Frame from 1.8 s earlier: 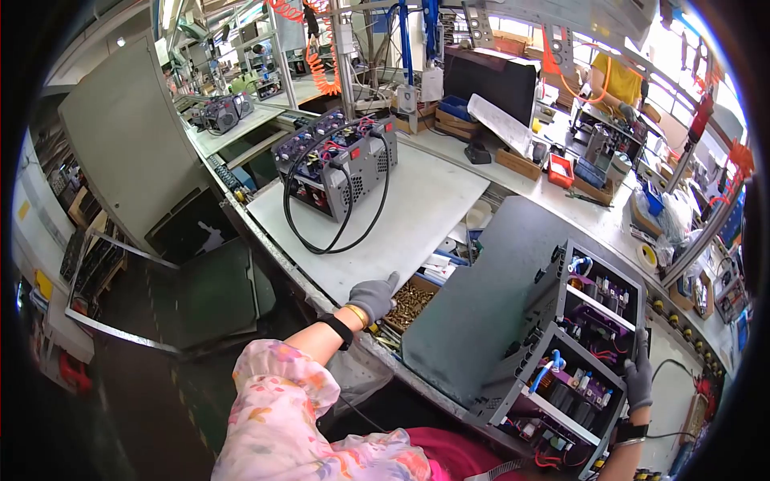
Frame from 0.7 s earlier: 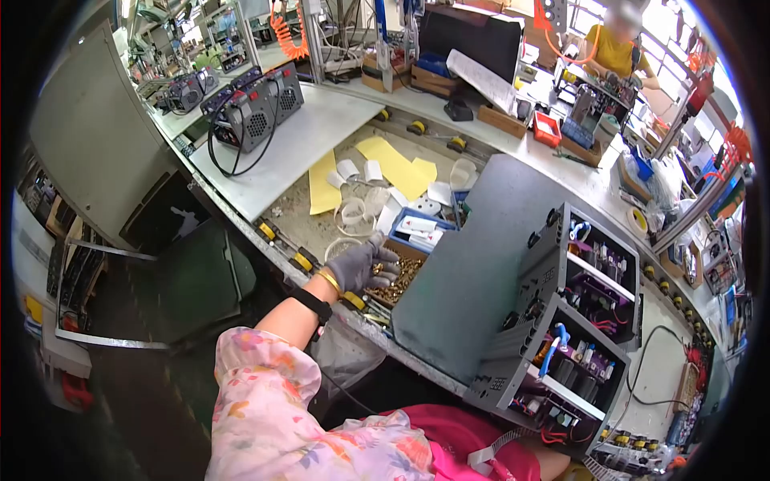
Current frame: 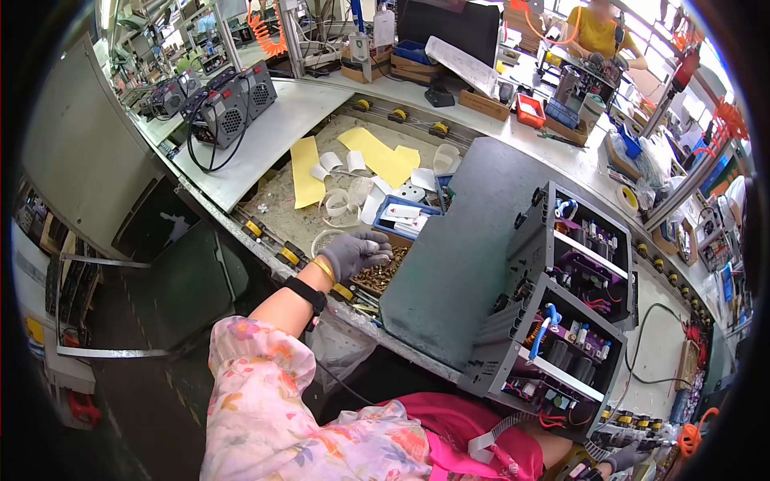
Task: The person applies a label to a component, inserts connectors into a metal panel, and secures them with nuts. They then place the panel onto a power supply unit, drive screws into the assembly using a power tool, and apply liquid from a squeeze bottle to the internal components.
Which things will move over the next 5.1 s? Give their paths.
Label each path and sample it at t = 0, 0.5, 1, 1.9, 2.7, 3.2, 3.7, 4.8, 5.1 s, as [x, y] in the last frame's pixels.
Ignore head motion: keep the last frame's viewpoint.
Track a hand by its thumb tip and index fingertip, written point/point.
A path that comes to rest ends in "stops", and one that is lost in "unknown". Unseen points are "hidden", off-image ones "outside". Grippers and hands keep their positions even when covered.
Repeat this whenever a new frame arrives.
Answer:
pneumatic screwdriver: hidden [649, 434] hidden hidden hidden [656, 442] [633, 465] hidden hidden
handful of brass screws: [371, 251] [380, 287] [433, 328] [579, 428] hidden hidden hidden hidden hidden
left hand: [375, 239]/[384, 239] [380, 272]/[393, 269] [504, 436]/[514, 437] [589, 401]/[588, 426] [610, 280]/[622, 254] [471, 460]/[458, 458] [469, 431]/[466, 433] [479, 432]/[481, 424] [485, 443]/[486, 443]
right hand: [644, 438]/[652, 445] [646, 423]/[650, 436] unknown

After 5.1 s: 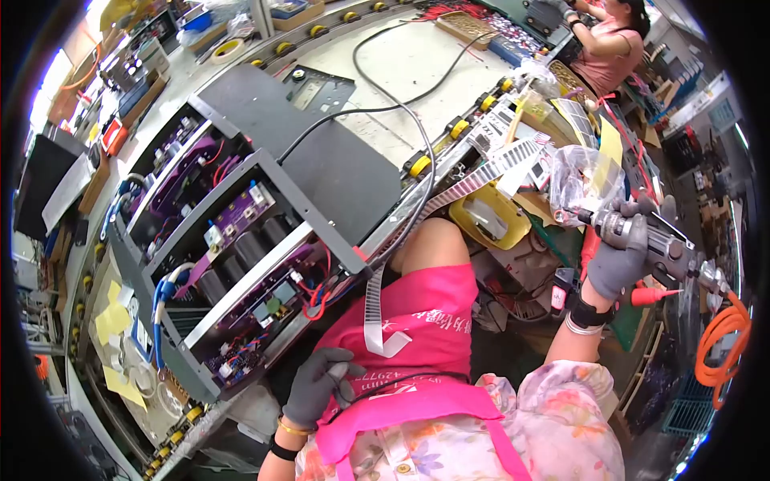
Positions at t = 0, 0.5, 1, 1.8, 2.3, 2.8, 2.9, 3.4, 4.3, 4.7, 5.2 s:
pneumatic screwdriver: [644, 240] [670, 252] [654, 227] [656, 221] [656, 225] [657, 224] [657, 225] [693, 247] outside hidden outside
blue wire with ring terminal: [158, 327] [158, 327] [158, 327] [158, 327] [158, 327] [158, 327] [158, 327] [158, 327] [158, 327] [158, 327] [229, 230]
left hand: [343, 367]/[349, 361] [360, 360]/[361, 363] [380, 347]/[384, 348] [383, 346]/[389, 343] [385, 342]/[391, 340] [384, 346]/[392, 338] [383, 346]/[390, 338] [360, 363]/[364, 356] [215, 422]/[250, 426] [120, 432]/[110, 384] [200, 264]/[193, 256]
right hand: [639, 219]/[665, 196] [662, 231]/[682, 227] [642, 211]/[655, 212] [641, 208]/[651, 205] [645, 211]/[658, 209] [644, 211]/[656, 208] [644, 211]/[656, 209] [689, 231]/[696, 203] unknown

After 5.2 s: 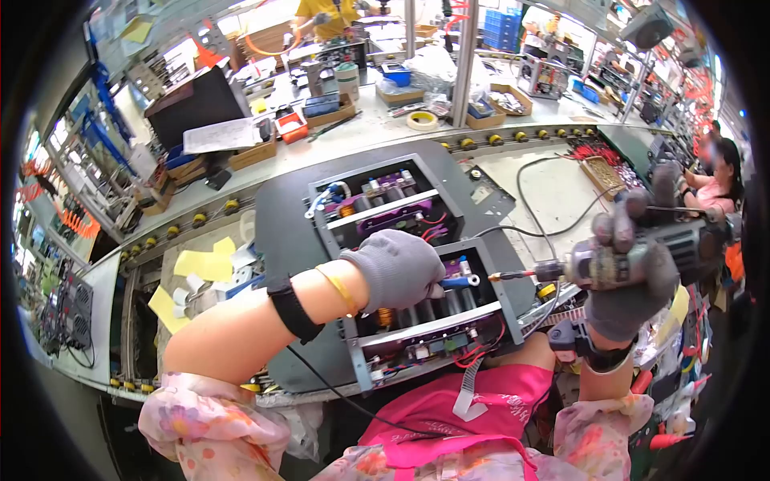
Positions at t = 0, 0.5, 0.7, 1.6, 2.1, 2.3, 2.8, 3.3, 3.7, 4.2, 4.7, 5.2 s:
pneumatic screwdriver: [644, 256] [592, 219] [565, 208] [500, 193] [568, 148] [554, 188] [530, 199] [546, 201] [565, 208] [562, 204] [503, 188] [486, 186]
handful of brass screws: hidden hidden hidden hidden hidden [401, 217] [402, 226] [411, 233] hidden hidden hidden hidden
blue wire with ring terminal: [455, 283] [456, 274] [449, 276] [447, 267] hidden hidden hidden hidden hidden hidden hidden hidden
blue wire with ring terminal: [364, 302] [364, 302] [364, 302] [364, 302] [364, 302] hidden hidden hidden [367, 296] [416, 276] [422, 275] [427, 280]
left hand: [433, 294]/[419, 285] [444, 284]/[425, 278] [439, 286]/[422, 283] [423, 267]/[420, 257] [389, 222]/[399, 226] [388, 210]/[403, 222] [387, 213]/[408, 235] [403, 216]/[416, 247] [373, 317]/[391, 296] [405, 286]/[401, 277] [416, 279]/[409, 272] [417, 282]/[413, 276]
right hand: [655, 251]/[650, 166] [561, 223]/[568, 161] [519, 224]/[522, 168] [459, 213]/[458, 184] [527, 151]/[526, 103] [522, 172]/[544, 115] [500, 193]/[515, 138] [527, 190]/[531, 140] [561, 196]/[570, 141] [537, 200]/[546, 139] [458, 205]/[465, 159] [441, 216]/[441, 177]

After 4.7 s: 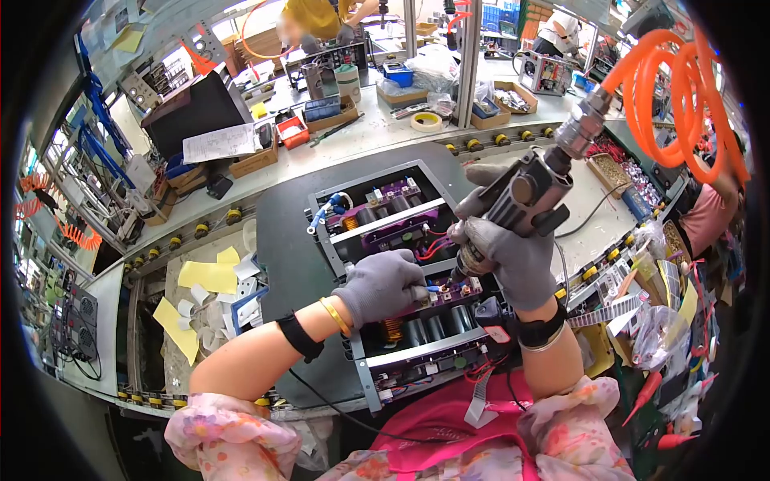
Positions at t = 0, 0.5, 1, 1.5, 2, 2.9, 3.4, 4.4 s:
pneumatic screwdriver: [520, 204] [501, 201] [464, 205] [455, 196] [562, 82] [412, 100] [415, 105] [468, 98]
blue wire with ring terminal: [432, 290] [437, 295] [419, 298] [404, 300] [389, 302] [389, 302] [389, 302] hidden
blue wire with ring terminal: [318, 218] [318, 218] [318, 218] [318, 218] [318, 218] hidden hidden [390, 168]
left hand: [426, 295]/[418, 287] [427, 298]/[422, 292] [420, 288]/[411, 276] [418, 287]/[411, 280] [273, 189]/[291, 182] [321, 154]/[336, 169] [319, 153]/[338, 179] [394, 170]/[383, 180]
right hand: [471, 224]/[478, 172] [453, 235]/[452, 192] [439, 241]/[440, 209] [434, 234]/[440, 203] [560, 47]/[552, 14] [387, 101]/[385, 58] [392, 97]/[393, 59] [445, 94]/[444, 65]

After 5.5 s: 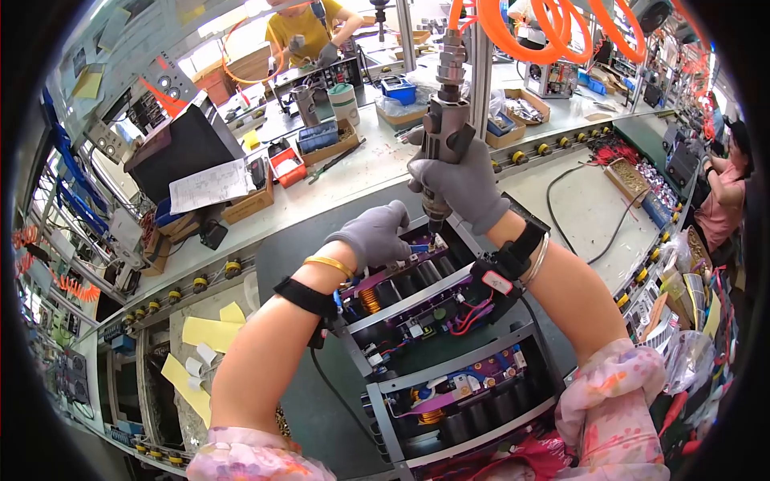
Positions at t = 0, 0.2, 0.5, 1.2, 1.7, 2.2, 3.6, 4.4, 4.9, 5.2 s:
pneumatic screwdriver: [445, 144] [441, 145] [428, 146] [418, 171] [422, 255] [437, 250] [476, 233] [491, 235] [559, 194] [555, 196]
brass screw: hidden hidden hidden hidden hidden hidden [363, 307] [355, 298] [403, 242] [414, 239]
blue wire with ring terminal: hidden hidden hidden hidden hidden hidden hidden hidden [342, 305] [402, 254]
left hand: [403, 251]/[400, 226] [401, 243]/[398, 231] [401, 242]/[397, 239] [252, 425]/[253, 423] [305, 433]/[299, 422] [295, 426]/[291, 422] [350, 293]/[365, 310] [331, 284]/[358, 296] [341, 300]/[355, 285] [398, 255]/[394, 253]
right hand: [413, 167]/[414, 142] [409, 167]/[411, 143] [404, 176]/[406, 152] [380, 175]/[369, 153] [396, 260]/[391, 218] [392, 273]/[393, 223] [448, 231]/[446, 177] [472, 212]/[471, 164] [551, 166]/[553, 128] [534, 174]/[546, 134]

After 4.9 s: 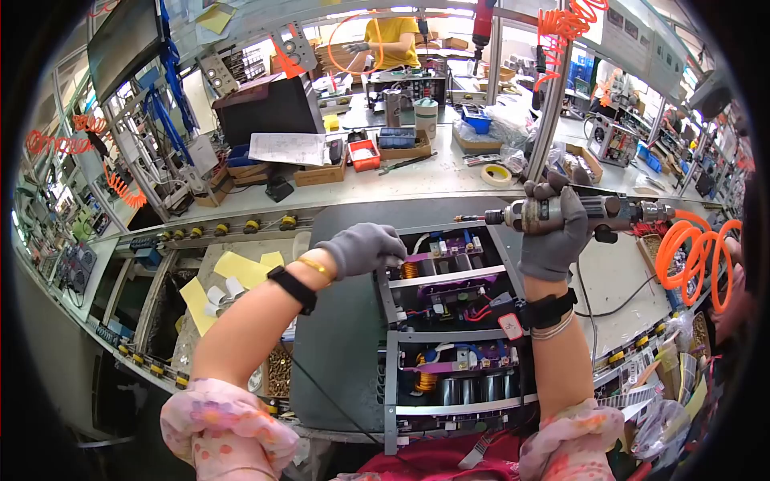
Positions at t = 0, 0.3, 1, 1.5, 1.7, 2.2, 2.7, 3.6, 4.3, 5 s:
pneumatic screwdriver: [571, 214] [569, 216] [503, 213] [480, 168] [486, 161] [487, 160] [481, 166] [665, 363] [637, 374] [643, 379]
blue wire with ring terminal: [395, 260] [449, 241] [451, 239] [451, 239] [452, 238] [449, 242] [448, 239] hidden hidden hidden
left hand: [392, 259]/[407, 251] [445, 242]/[442, 241] [449, 239]/[444, 246] [440, 254]/[441, 247] [440, 253]/[441, 242] [430, 242]/[429, 231] [432, 238]/[431, 228] [348, 410]/[351, 399] [374, 400]/[378, 385] [381, 401]/[383, 386]
right hand: [568, 191]/[577, 169] [557, 195]/[572, 172] [460, 217]/[468, 177] [452, 184]/[457, 159] [462, 171]/[469, 154] [459, 175]/[466, 163] [453, 178]/[461, 165] [652, 357]/[662, 346] [650, 379]/[658, 368] [666, 395]/[669, 377]

